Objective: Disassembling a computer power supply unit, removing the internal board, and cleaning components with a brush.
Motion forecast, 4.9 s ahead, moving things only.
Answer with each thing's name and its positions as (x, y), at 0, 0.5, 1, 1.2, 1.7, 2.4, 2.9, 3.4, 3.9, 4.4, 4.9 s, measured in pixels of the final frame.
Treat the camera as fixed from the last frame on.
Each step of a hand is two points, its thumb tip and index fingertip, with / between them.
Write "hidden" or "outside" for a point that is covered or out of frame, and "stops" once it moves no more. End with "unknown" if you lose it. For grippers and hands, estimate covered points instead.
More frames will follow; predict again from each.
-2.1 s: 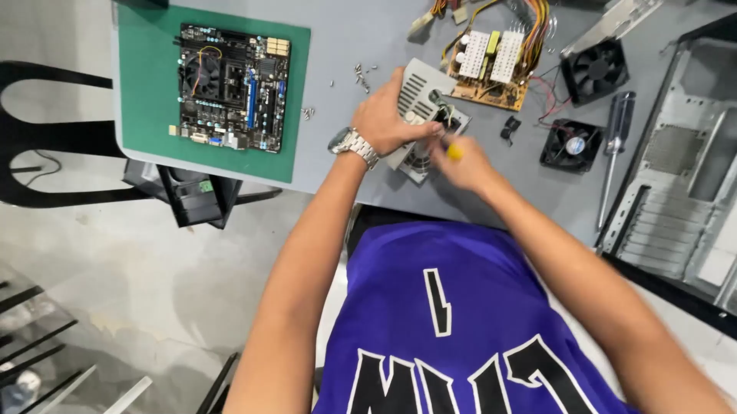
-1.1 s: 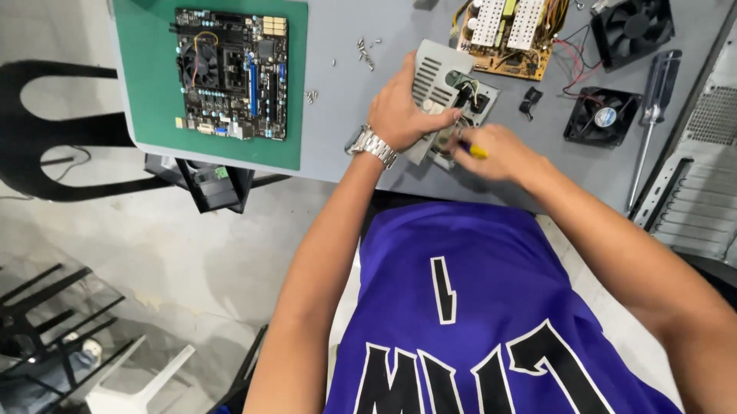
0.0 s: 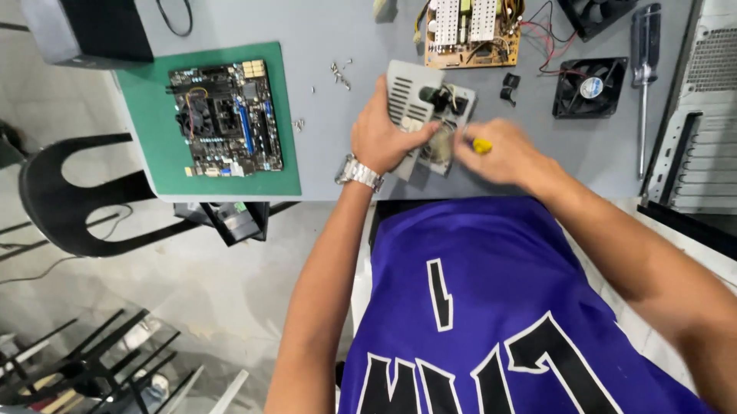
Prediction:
brush with blue and yellow handle: (464, 143) (452, 166) (469, 99) (455, 123) (457, 128) (468, 146) (469, 123) (465, 127) (462, 126) (489, 114) (490, 128)
left hand: (439, 123)/(397, 82) (435, 122)/(381, 76) (435, 116)/(380, 77) (434, 118)/(380, 78) (443, 119)/(384, 80) (447, 118)/(388, 75) (448, 117)/(389, 75) (451, 117)/(391, 76) (451, 116)/(391, 74) (456, 118)/(397, 82) (460, 117)/(395, 76)
right hand: (457, 147)/(459, 152) (444, 174)/(453, 170) (458, 92)/(461, 109) (443, 112)/(444, 128) (442, 122)/(436, 123) (455, 148)/(451, 152) (450, 123)/(450, 127) (451, 129)/(454, 139) (442, 133)/(454, 141) (470, 110)/(481, 119) (469, 133)/(470, 137)

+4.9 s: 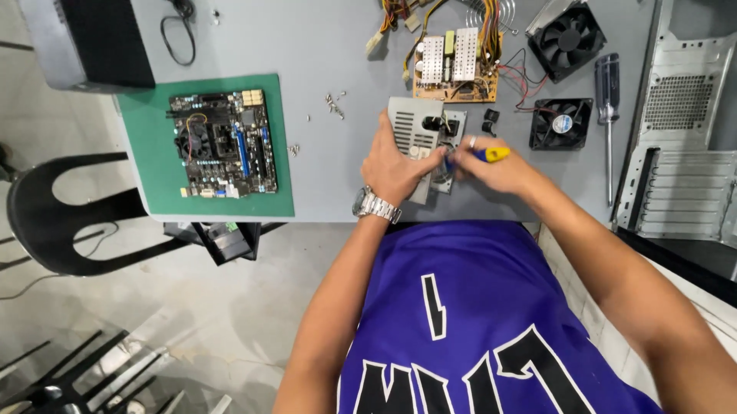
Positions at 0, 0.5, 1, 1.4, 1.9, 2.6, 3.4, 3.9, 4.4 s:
brush with blue and yellow handle: (473, 156) (460, 167) (445, 165) (440, 159) (440, 149) (412, 130) (487, 132) (488, 187) (504, 189)
vented metal power supply base with socket: (424, 143) (405, 135) (384, 134) (384, 140) (376, 157) (388, 180) (378, 190) (307, 112) (298, 9)
left hand: (446, 147)/(386, 108) (428, 155)/(371, 120) (404, 146)/(345, 125) (402, 150)/(346, 127) (388, 163)/(337, 142) (405, 191)/(344, 168) (378, 197)/(331, 187) (265, 124)/(277, 137) (274, 20)/(290, 53)
right hand: (454, 160)/(455, 164) (438, 174)/(450, 172) (433, 170)/(429, 166) (425, 164)/(429, 165) (434, 149)/(434, 157) (399, 135)/(401, 139) (480, 144)/(480, 129) (482, 190)/(483, 188) (516, 198)/(499, 183)

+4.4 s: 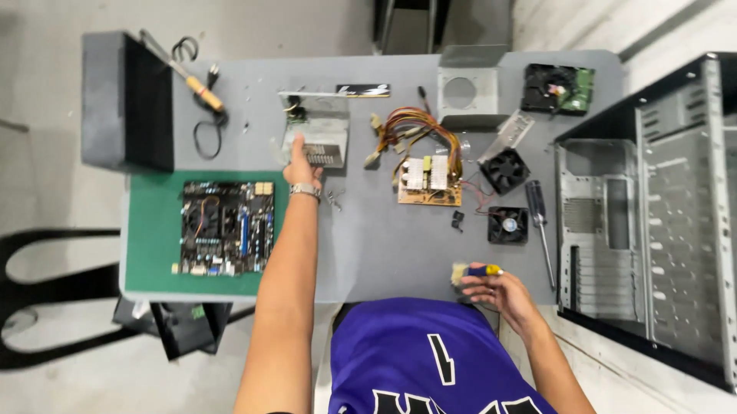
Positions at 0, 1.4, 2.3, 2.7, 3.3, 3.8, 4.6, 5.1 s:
brush with blue and yellow handle: (476, 271) (491, 94) (391, 250) (432, 236) (399, 261) (403, 242) (383, 250) (378, 257)
metal power supply cover with round fan hole: (469, 90) (473, 72) (377, 247) (355, 248) (356, 231) stops
left hand: (301, 136)/(303, 158) (311, 361)/(307, 365) (371, 282)/(347, 226) (332, 262)/(321, 217) (355, 257)/(337, 209) (358, 255)/(337, 214) (356, 263)/(336, 217) (353, 259)/(330, 213)
right hand: (486, 278)/(470, 267) (490, 100)/(499, 98) (380, 253)/(383, 252) (451, 239)/(430, 228) (394, 258)/(393, 249) (388, 244)/(390, 243) (373, 248)/(370, 260) (372, 250)/(369, 263)

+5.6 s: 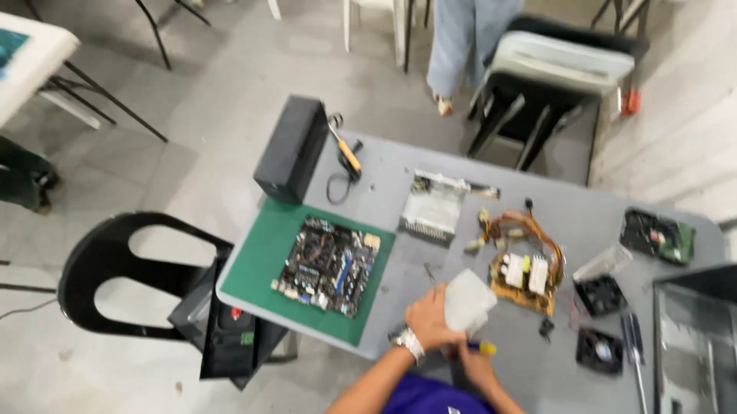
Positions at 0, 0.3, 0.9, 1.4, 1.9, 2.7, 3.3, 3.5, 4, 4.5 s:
brush with blue and yellow handle: (473, 346) (499, 324) (483, 339) (512, 336) (487, 360) (460, 324) (462, 301) (441, 318) (430, 340) (438, 347)
metal power supply cover with round fan hole: (466, 306) (466, 307) (466, 303) (470, 311) (471, 309) (450, 297) (451, 332) (447, 331) (449, 328) (451, 325)
left hand: (464, 338)/(443, 285) (463, 337)/(444, 286) (465, 335)/(442, 287) (466, 344)/(447, 290) (472, 343)/(448, 286) (444, 307)/(418, 270) (426, 328)/(413, 315) (425, 323)/(413, 314) (427, 318)/(415, 312) (425, 319)/(421, 311)
right hand: (460, 343)/(457, 340) (480, 327)/(481, 319) (474, 330)/(470, 332) (502, 339)/(496, 327) (479, 349)/(475, 343) (457, 319)/(453, 319) (459, 306)/(461, 303) (435, 321)/(437, 315) (426, 339)/(428, 338) (435, 351)/(427, 351)

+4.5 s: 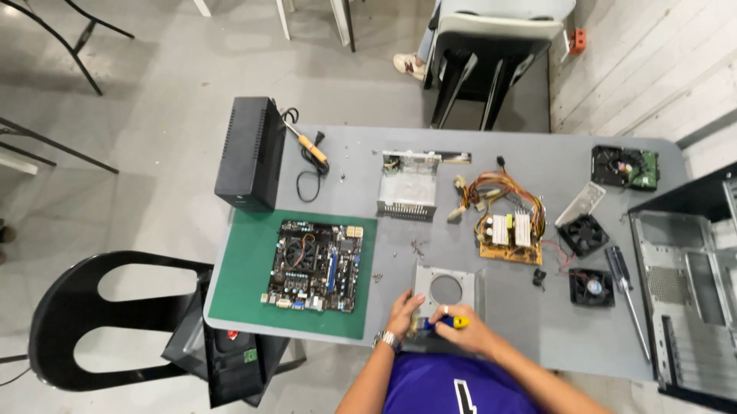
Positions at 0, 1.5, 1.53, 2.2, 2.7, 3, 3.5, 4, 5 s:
brush with blue and yellow handle: (440, 323) (445, 297) (445, 297) (446, 271) (462, 314) (475, 298) (470, 306) (444, 305) (481, 286)
left hand: (422, 298)/(416, 290) (427, 304)/(413, 295) (427, 306)/(412, 296) (429, 309)/(412, 296) (431, 311)/(415, 296) (431, 312)/(415, 297) (431, 309)/(413, 298) (433, 307)/(416, 295) (428, 311)/(412, 295)
right hand: (438, 328)/(431, 329) (443, 292)/(442, 294) (444, 295)/(444, 298) (436, 273)/(441, 271) (462, 324)/(463, 318) (478, 317)/(475, 301) (461, 313)/(472, 313) (439, 311)/(439, 306) (487, 300)/(469, 292)

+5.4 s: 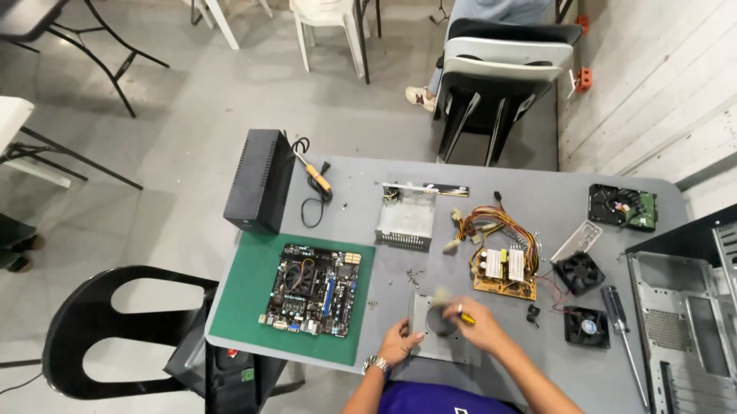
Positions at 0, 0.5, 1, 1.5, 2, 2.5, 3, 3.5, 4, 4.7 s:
brush with blue and yellow handle: (455, 309) (440, 313) (441, 327) (446, 317) (455, 337) (457, 346) (459, 347) (456, 309) (451, 309) (573, 355)
metal power supply cover with round fan hole: (443, 327) (441, 327) (458, 325) (461, 329) (462, 330) (462, 331) (464, 332) (467, 329) (469, 332) (445, 349)
left hand: (424, 332)/(409, 316) (419, 329)/(413, 317) (430, 331)/(437, 328) (430, 325)/(442, 327) (427, 319)/(444, 322) (428, 325)/(442, 327) (429, 322)/(443, 324) (434, 320)/(447, 318) (442, 320)/(437, 317) (423, 359)/(423, 361)
right hand: (453, 318)/(444, 319) (434, 318)/(429, 318) (439, 335)/(431, 328) (442, 323)/(439, 318) (445, 333)/(449, 347) (448, 339)/(448, 348) (452, 336)/(452, 345) (453, 309)/(448, 305) (448, 313)/(444, 309) (571, 352)/(564, 352)

